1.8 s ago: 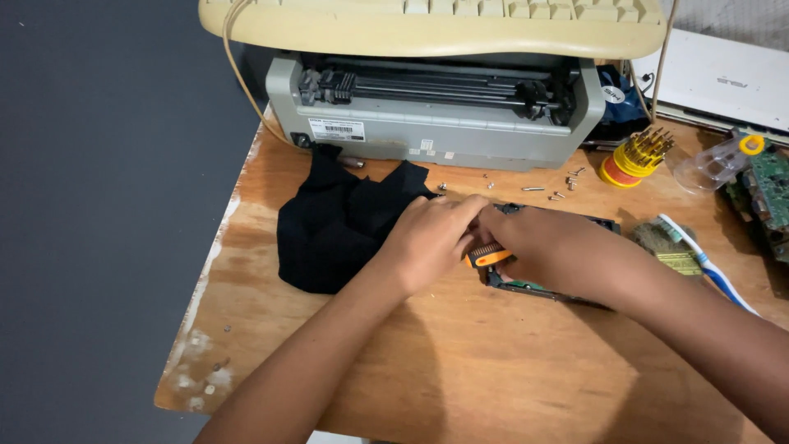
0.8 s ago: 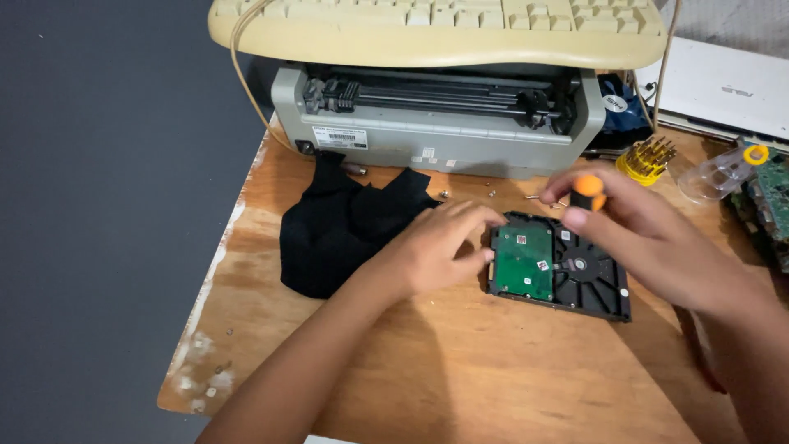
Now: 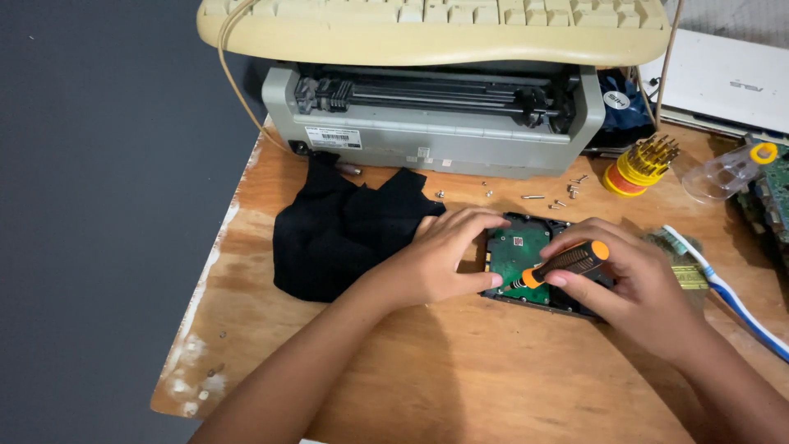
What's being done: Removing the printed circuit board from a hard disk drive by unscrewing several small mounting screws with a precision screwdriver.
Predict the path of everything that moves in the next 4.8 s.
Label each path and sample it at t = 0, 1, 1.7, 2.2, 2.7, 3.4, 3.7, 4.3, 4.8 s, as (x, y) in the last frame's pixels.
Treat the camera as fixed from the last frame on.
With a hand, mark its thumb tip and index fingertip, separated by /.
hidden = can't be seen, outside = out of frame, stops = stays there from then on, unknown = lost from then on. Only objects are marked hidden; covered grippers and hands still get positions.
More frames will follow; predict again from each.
orange and black precision screwdriver: (557, 265) (553, 264) (544, 265) (545, 261) (540, 260) (538, 267) (534, 265) (542, 269) (528, 269)
left hand: (498, 280)/(507, 228) (530, 290)/(543, 213) (527, 286)/(530, 183) (530, 290)/(528, 196) (522, 284)/(527, 181) (535, 306)/(530, 194) (527, 292)/(529, 191) (529, 297)/(536, 199) (503, 308)/(520, 190)
right hand: (549, 278)/(547, 258) (556, 279)/(574, 242) (549, 276)/(540, 229) (541, 275)/(550, 235) (550, 279)/(553, 221) (552, 275)/(539, 238) (551, 278)/(536, 246) (536, 284)/(548, 247) (538, 286)/(526, 241)

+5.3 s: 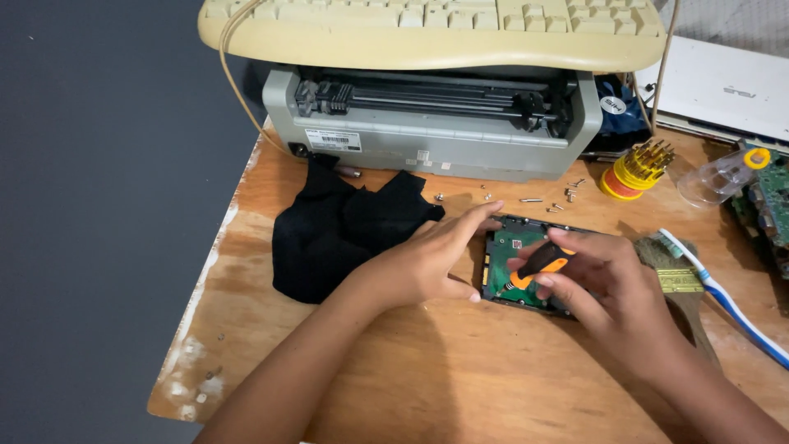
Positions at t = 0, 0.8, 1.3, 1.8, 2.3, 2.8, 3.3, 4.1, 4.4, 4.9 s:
orange and black precision screwdriver: (538, 265) (546, 271) (660, 224) (688, 287) (754, 317) stops
hard disk drive with green circuit board: (550, 266) (551, 267) (556, 273) (567, 276) (597, 248) (590, 189) (614, 263) (559, 191) (550, 195) (561, 198)
left hand: (478, 303)/(502, 206) (479, 302)/(503, 204) (504, 335)/(513, 213) (521, 324)/(520, 230) (506, 243)/(511, 269) (525, 202)/(516, 155) (524, 224)/(516, 237) (526, 230)/(505, 187) (523, 229)/(500, 191) (529, 230)/(515, 196)
right hand: (545, 285)/(554, 238) (541, 291)/(579, 242) (632, 225)/(654, 167) (634, 259)/(646, 231) (712, 228)/(653, 172) (614, 222)/(613, 193) (734, 200)/(617, 190) (614, 251)/(728, 188) (576, 270)/(608, 217) (579, 262)/(630, 194)

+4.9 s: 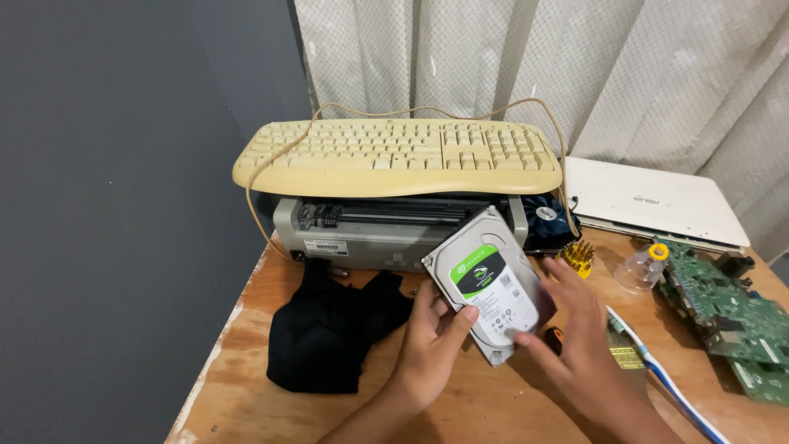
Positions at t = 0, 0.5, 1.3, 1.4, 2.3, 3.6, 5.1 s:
hard disk drive with green circuit board: (489, 284) (486, 344) (509, 294) (508, 290) outside outside outside
left hand: (472, 310)/(462, 284) (462, 317)/(469, 312) (483, 329)/(470, 286) (481, 323)/(468, 282) (506, 376)/(516, 351) (511, 385)/(521, 359) (512, 396)/(522, 370)
right hand: (519, 338)/(544, 279) (536, 333)/(524, 332) (524, 316)/(531, 282) (517, 323)/(531, 276) outside outside outside

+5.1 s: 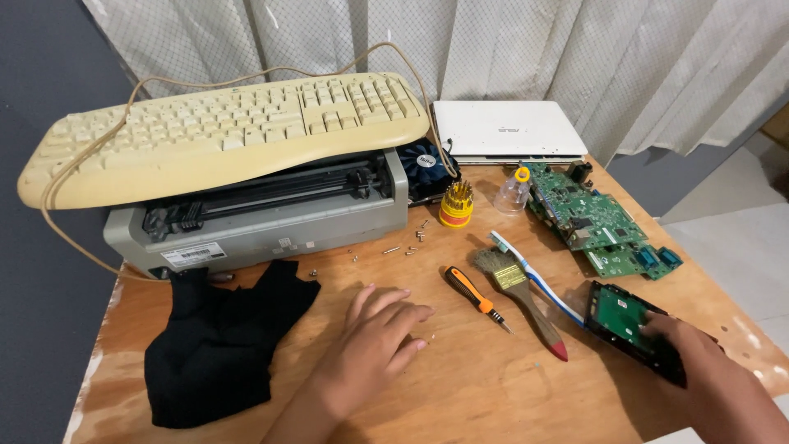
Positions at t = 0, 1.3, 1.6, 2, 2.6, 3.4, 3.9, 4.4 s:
hard disk drive with green circuit board: (647, 333) (667, 334) (660, 334) (630, 321) (605, 329) stops
left hand: (423, 345)/(428, 317) (423, 346)/(431, 324) (423, 347)/(430, 323) (424, 345)/(431, 322) (425, 346)/(431, 320) (415, 326)/(420, 306) stops
right hand: (658, 377)/(648, 330) (716, 364)/(684, 341) (692, 406)/(672, 345) (666, 379)/(635, 335) (638, 310)/(614, 272) (420, 180)/(427, 158) (407, 195)/(426, 147) (413, 123)/(434, 129)

